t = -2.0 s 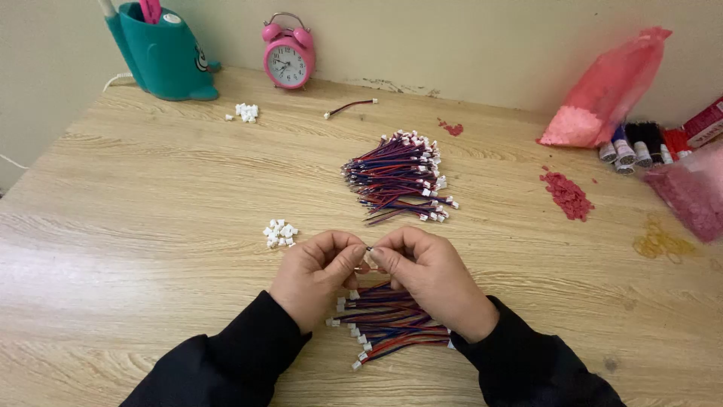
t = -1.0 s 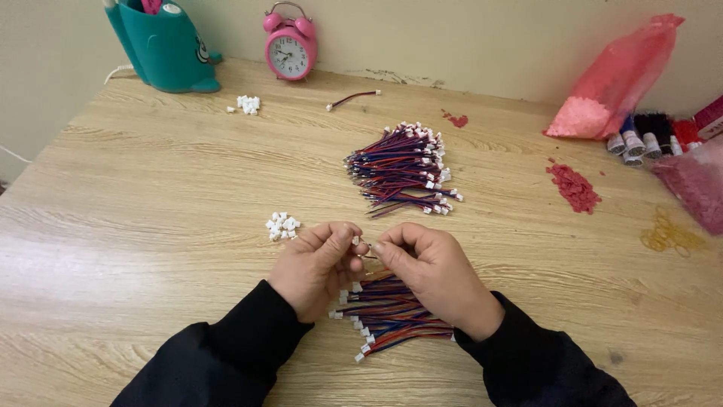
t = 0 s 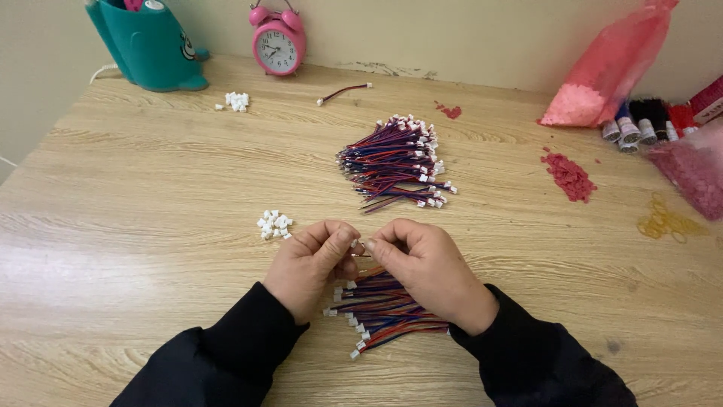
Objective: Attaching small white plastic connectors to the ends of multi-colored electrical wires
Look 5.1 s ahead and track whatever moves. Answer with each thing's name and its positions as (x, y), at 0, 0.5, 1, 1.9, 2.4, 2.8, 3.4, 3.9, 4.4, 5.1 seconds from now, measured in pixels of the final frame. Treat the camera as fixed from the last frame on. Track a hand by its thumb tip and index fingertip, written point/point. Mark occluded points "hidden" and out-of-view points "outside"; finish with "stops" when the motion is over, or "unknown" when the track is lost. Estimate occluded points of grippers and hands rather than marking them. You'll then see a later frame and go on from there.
left hand: (352, 226)/(360, 235) (355, 234)/(357, 239) (357, 234)/(362, 240) (342, 225)/(348, 222) (346, 227)/(351, 231) (347, 227)/(353, 229) (346, 227)/(349, 228) (348, 228)/(351, 229) stops
right hand: (373, 243)/(369, 250) (372, 244)/(368, 252) (369, 245)/(363, 252) (361, 260)/(352, 253) (368, 244)/(374, 249) (365, 240)/(376, 252) (369, 233)/(381, 258) (367, 235)/(380, 254) (369, 237)/(374, 255) (369, 238)/(371, 252)

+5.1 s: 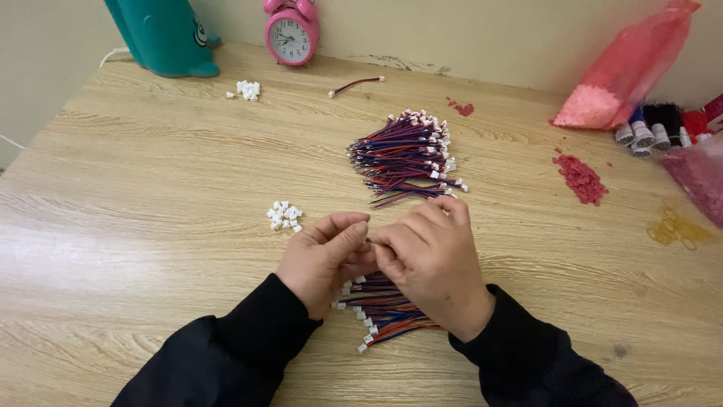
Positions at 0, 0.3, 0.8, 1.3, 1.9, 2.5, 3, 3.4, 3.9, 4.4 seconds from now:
left hand: (361, 229)/(363, 222) (351, 217)/(350, 211) (352, 220)/(351, 209) (354, 221)/(352, 210) (353, 221)/(352, 210) (355, 225)/(354, 214) stops
right hand: (381, 234)/(382, 247) (352, 249)/(353, 240) (369, 240)/(368, 243) (369, 238)/(380, 252) (370, 243)/(374, 248) (385, 230)/(395, 257) (382, 232)/(393, 255) (382, 231)/(394, 255) (383, 235)/(390, 253) (379, 239)/(387, 253)

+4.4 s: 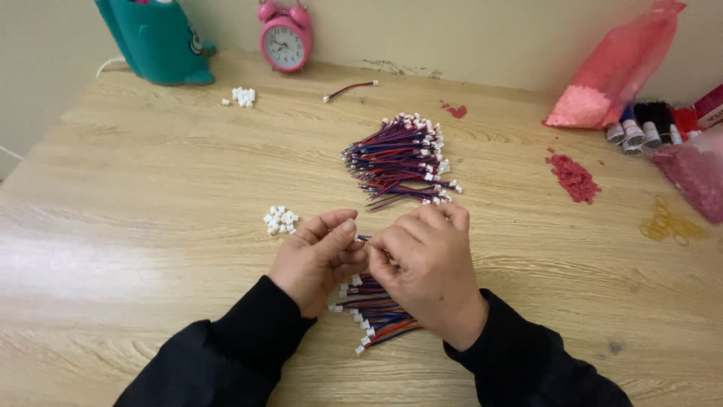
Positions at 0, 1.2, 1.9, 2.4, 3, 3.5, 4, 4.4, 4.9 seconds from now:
multi-colored wire with white plug: (366, 239) (367, 240) (405, 277) stops
multi-colored wire with white plug: hidden hidden hidden hidden hidden (406, 172) (419, 166) (393, 204) (387, 207)
left hand: (350, 227)/(352, 218) (359, 233)/(358, 221) (372, 247)/(368, 253) (402, 307)/(406, 282) (405, 250)/(411, 233) (400, 254)/(401, 241) (374, 208)/(380, 183) (386, 220)/(396, 210) (387, 217)/(391, 211)
right hand: (373, 241)/(381, 255) (374, 235)/(381, 251) (447, 200)/(443, 197) (424, 212)/(429, 205) (424, 171)/(428, 165) (423, 177)/(427, 169) (439, 166)/(438, 150) (391, 211)/(385, 195) (390, 208)/(383, 198)

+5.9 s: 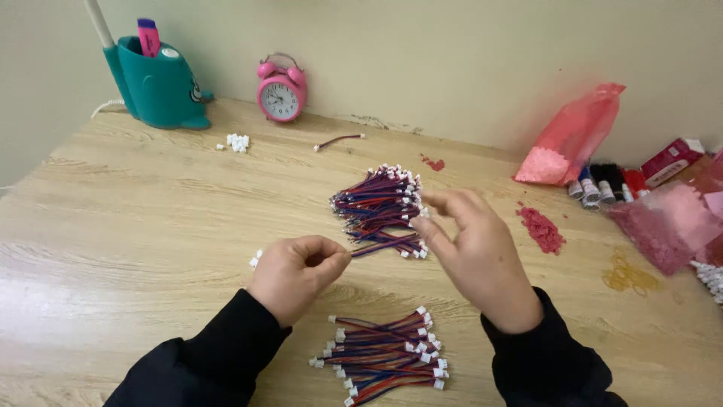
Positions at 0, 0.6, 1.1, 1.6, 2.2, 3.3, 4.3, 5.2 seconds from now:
multi-colored wire with white plug: (382, 245) (373, 247) (366, 249) (364, 246) (363, 245) (364, 255) (359, 266) (363, 257)
left hand: (343, 261)/(346, 260) (343, 244)/(347, 243) (351, 249)/(352, 248) (346, 243)/(349, 238) (346, 242)/(350, 243) (346, 246)/(346, 256) (289, 278)/(288, 267) (347, 253)/(348, 252)
right hand: (419, 220)/(421, 194) (379, 250)/(377, 259) (371, 251)/(372, 264) (371, 244)/(371, 261) (368, 248)/(365, 255) (369, 261)/(367, 271) (364, 263)/(359, 265) (366, 259)/(366, 266)

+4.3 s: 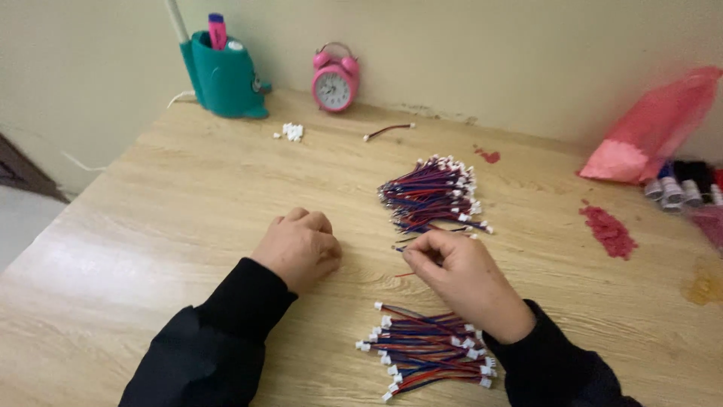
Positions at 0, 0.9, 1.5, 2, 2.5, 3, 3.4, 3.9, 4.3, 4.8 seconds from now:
left hand: (335, 266)/(334, 256) (394, 246)/(395, 245) (397, 251)/(401, 249) (382, 233)/(394, 242) (384, 234)/(397, 240) (385, 236)/(396, 246) (386, 236)/(397, 247) (390, 238)/(397, 247) stops

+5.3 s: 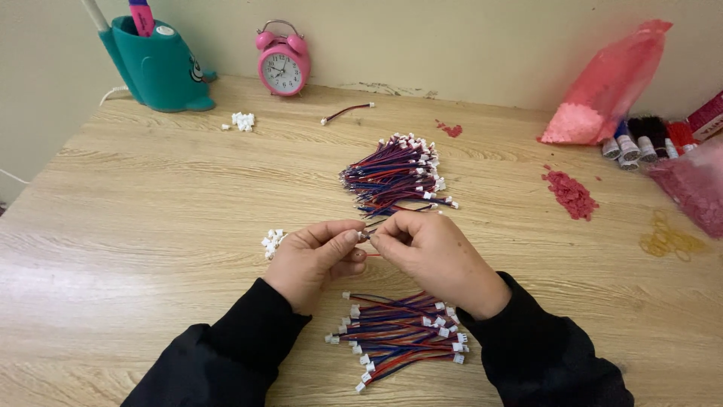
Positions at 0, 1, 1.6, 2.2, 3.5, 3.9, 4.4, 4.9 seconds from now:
left hand: (357, 235)/(362, 226) (358, 233)/(363, 237) (359, 235)/(363, 240) (360, 236)/(366, 243) (353, 235)/(361, 230) stops

